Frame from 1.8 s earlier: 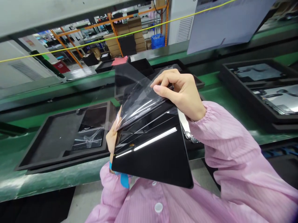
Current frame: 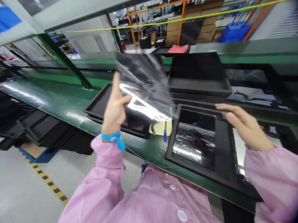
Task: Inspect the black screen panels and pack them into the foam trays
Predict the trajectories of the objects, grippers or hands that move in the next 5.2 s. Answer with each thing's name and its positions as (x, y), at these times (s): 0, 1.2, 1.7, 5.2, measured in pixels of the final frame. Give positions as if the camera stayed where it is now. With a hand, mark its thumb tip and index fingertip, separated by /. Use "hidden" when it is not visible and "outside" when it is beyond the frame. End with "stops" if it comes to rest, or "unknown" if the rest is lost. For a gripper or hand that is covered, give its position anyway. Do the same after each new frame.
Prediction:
black screen panel with film: (196, 138) (203, 139) (227, 109) (201, 158)
right hand: (222, 114)/(216, 108) (224, 115)/(224, 114) (277, 128)/(277, 125) (225, 199)/(207, 173)

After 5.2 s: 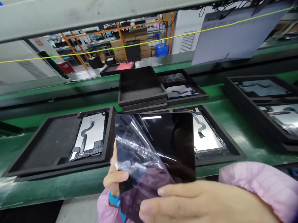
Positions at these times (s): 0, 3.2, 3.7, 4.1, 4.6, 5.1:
black screen panel with film: (155, 161) (56, 137) (54, 137) stops
black screen panel with film: (205, 132) (205, 132) (205, 132) (205, 132) (198, 127) (218, 113)
left hand: (128, 165)/(120, 136) (76, 143)/(72, 135) unknown

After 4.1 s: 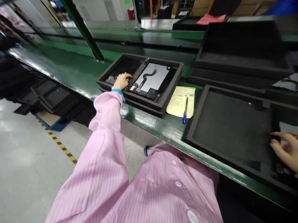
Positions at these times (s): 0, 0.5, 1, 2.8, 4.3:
black screen panel with film: (286, 142) outside outside (297, 108) (245, 120)
left hand: (128, 79)/(132, 76) (138, 80)/(141, 77) (263, 139)/(263, 125) (284, 96)/(259, 88) (231, 109)/(218, 86)

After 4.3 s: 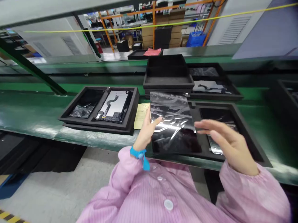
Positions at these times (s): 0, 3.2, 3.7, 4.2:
black screen panel with film: (173, 123) (175, 130) stops

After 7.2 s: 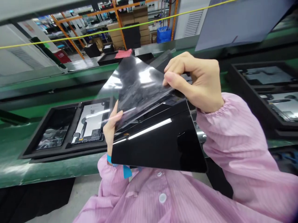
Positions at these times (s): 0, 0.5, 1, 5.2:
black screen panel with film: (156, 127) (158, 123) (165, 120) (154, 139)
right hand: (164, 76)/(174, 88) (167, 74)/(175, 85) (171, 75)/(175, 86) (128, 92)/(160, 106)

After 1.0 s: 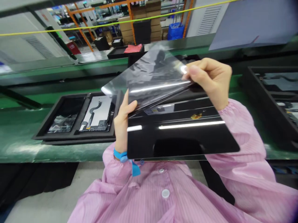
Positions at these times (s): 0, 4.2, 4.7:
black screen panel with film: (177, 115) (172, 130) (172, 131)
right hand: (189, 69)/(192, 81) (146, 81)/(176, 99) (143, 86)/(177, 99)

